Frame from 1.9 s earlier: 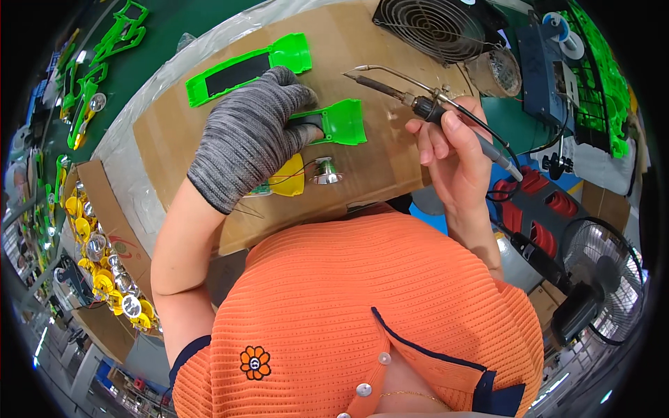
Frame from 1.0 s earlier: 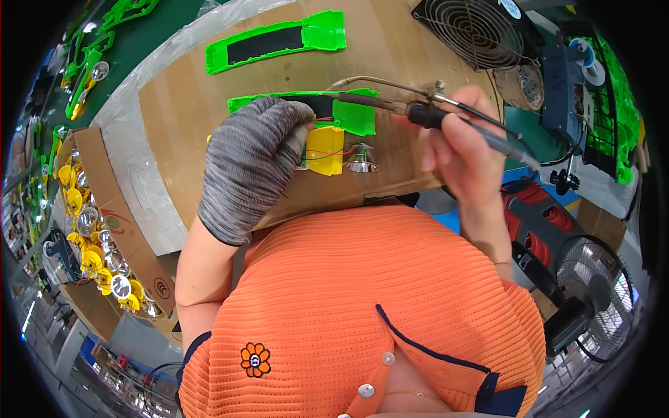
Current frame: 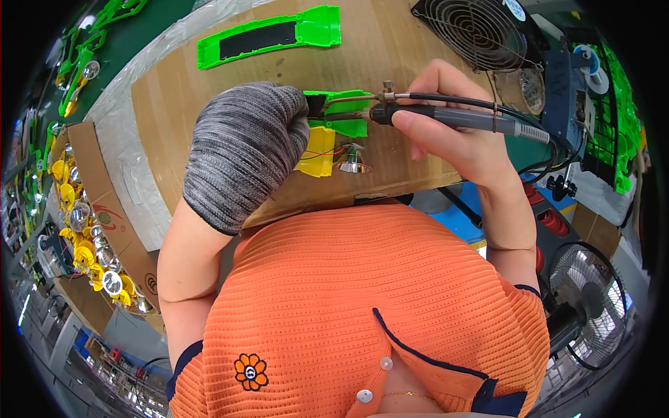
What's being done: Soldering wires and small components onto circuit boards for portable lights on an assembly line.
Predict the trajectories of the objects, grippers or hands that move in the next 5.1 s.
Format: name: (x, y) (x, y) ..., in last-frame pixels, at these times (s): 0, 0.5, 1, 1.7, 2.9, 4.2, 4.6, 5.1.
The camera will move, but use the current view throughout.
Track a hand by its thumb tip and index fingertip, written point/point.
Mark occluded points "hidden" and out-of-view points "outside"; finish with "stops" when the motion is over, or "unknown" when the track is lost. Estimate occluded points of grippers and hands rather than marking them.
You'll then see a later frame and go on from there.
soldering iron with solder feed tube: (418, 115) (427, 106) (436, 122) (425, 116) (410, 82) (428, 128) (429, 117) (431, 105)
green plastic shell with black panel: (311, 107) (311, 107) (311, 107) (311, 107) (306, 86) (280, 93) stops
yellow lamp shell with circuit board and reflector: (299, 153) (299, 153) (299, 153) (299, 153) (298, 131) (284, 148) (279, 136) (276, 124)
right hand: (401, 121)/(414, 110) (430, 112)/(434, 102) (431, 118)/(442, 115) (401, 117)/(415, 112) (422, 78)/(419, 81) (415, 126)/(418, 120) (411, 105)/(411, 104) (409, 97)/(411, 93)

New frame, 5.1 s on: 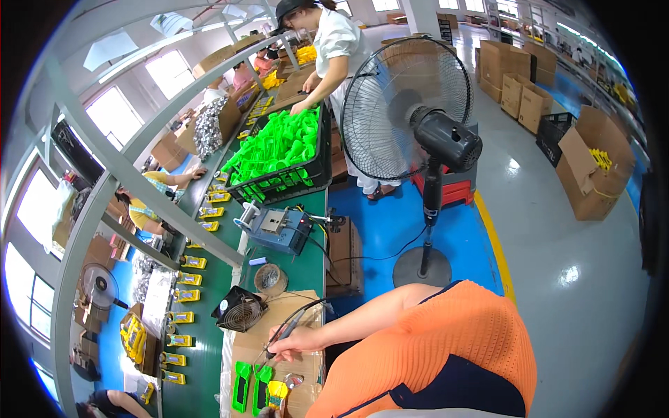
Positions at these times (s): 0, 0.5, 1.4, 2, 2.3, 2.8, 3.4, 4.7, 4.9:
soldering iron with solder feed tube: (280, 339) (284, 346) (286, 362) (289, 368) (288, 368) (286, 363) (293, 318) (277, 326) (277, 323)
green plastic shell with black panel: (261, 391) (261, 391) (261, 391) (261, 391) (261, 391) (261, 391) (269, 387) (199, 390) (194, 382)
yellow lamp shell with circuit board and reflector: (275, 400) (281, 406) (283, 400) (285, 399) (286, 399) (288, 399) (291, 407) (207, 398) (203, 412)
left hand: outside/(271, 408) outside/(276, 412) (280, 410)/(276, 407) (281, 411)/(276, 407) (281, 411)/(277, 407) (283, 412)/(277, 407) (267, 408)/(257, 403) (210, 405)/(193, 394) (215, 395)/(197, 383)
right hand: (272, 350)/(274, 346) (277, 353)/(279, 351) (283, 362)/(284, 358) (288, 371)/(288, 365) (287, 371)/(288, 365) (283, 362)/(284, 359) (283, 329)/(281, 329) (277, 321)/(282, 320) (277, 319)/(281, 319)

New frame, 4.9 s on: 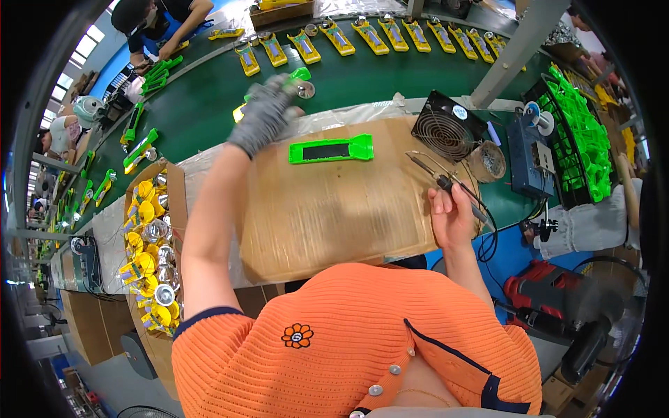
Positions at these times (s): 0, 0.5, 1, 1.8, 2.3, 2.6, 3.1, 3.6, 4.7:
green plastic shell with black panel: (291, 79) (294, 75) (241, 96) stops
yellow lamp shell with circuit board and reflector: (251, 108) (289, 89) (229, 117) stops
yellow lamp shell with circuit board and reflector: (248, 60) (248, 60) (245, 54) (208, 51) (331, 226) stops
left hand: (289, 113)/(295, 85) (288, 74)/(296, 63) (252, 65)/(243, 57) (220, 69)/(215, 57) (294, 235)/(302, 211) (333, 251)/(327, 223) (331, 239)/(327, 207) (326, 244)/(329, 216) (327, 241)/(333, 218)

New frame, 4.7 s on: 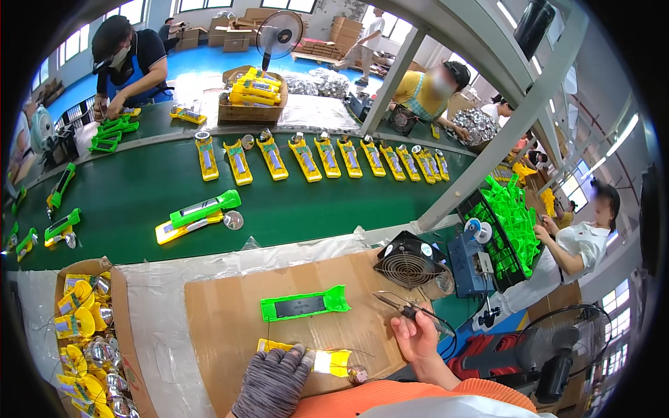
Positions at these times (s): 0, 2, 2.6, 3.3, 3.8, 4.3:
soldering iron with solder feed tube: (411, 312) (414, 312) (409, 312) (398, 361) (380, 356) (375, 361)
left hand: (302, 376)/(307, 355) (235, 342)/(268, 258) (317, 396)/(326, 357) (314, 363)/(319, 354) (302, 361)/(306, 355) (301, 363)/(307, 355)
right hand: (418, 314)/(420, 314) (422, 312)/(424, 313) (420, 311)/(417, 311) (407, 365)/(408, 354) (382, 356)/(384, 352) (375, 362)/(379, 356)

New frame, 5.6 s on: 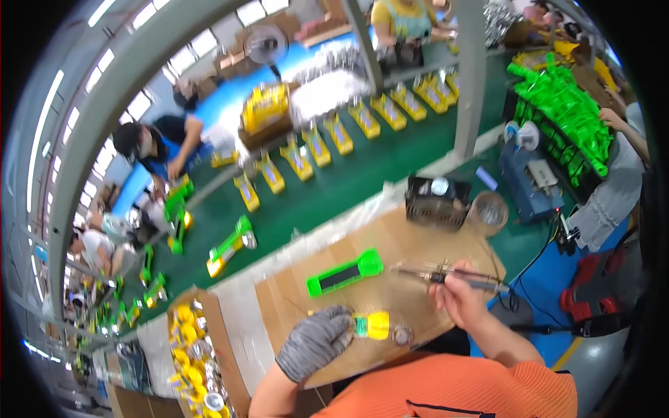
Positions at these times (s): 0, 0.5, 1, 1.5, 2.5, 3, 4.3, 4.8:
soldering iron with solder feed tube: (444, 278) (450, 269) (444, 275) (422, 282) (417, 284) (427, 277) (444, 276) (451, 281)
green plastic shell with black panel: (344, 275) (364, 273) (366, 285) (391, 290) stops
left hand: (348, 335)/(349, 321) (345, 289)/(354, 277) (362, 302)/(367, 293) (348, 300)/(353, 293) (354, 295)/(357, 289) (354, 295)/(357, 290) (383, 300)/(383, 295) (387, 296)/(384, 292)
right hand: (448, 284)/(450, 276) (455, 269)/(456, 270) (453, 275)/(452, 272) (422, 280)/(423, 274) (412, 285)/(418, 282) (428, 275)/(429, 272) (450, 273)/(450, 268) (450, 281)/(452, 276)

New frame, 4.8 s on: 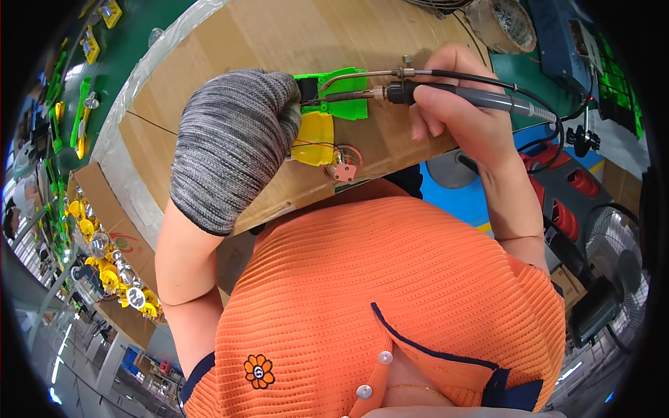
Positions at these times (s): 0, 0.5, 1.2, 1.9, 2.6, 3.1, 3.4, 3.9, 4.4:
soldering iron with solder feed tube: (423, 94) (419, 95) (431, 81) (397, 63) (378, 120) (377, 129) stops
green plastic shell with black panel: (306, 91) (306, 91) (306, 91) (272, 70) (243, 86) stops
yellow lamp shell with circuit board and reflector: (297, 139) (297, 139) (297, 139) (268, 123) (261, 127) (269, 119) stops
left hand: (294, 104)/(291, 97) (292, 105)/(290, 95) (293, 106)/(291, 96) (261, 88)/(247, 85) (230, 157)/(229, 139) (240, 147)/(244, 130) stops
right hand: (422, 94)/(425, 85) (407, 96)/(415, 87) (439, 86)/(442, 80) (397, 62)/(399, 50) (393, 128)/(400, 108) (374, 132)/(385, 119) (369, 133)/(380, 121) (366, 135)/(379, 126) (373, 133)/(384, 123)

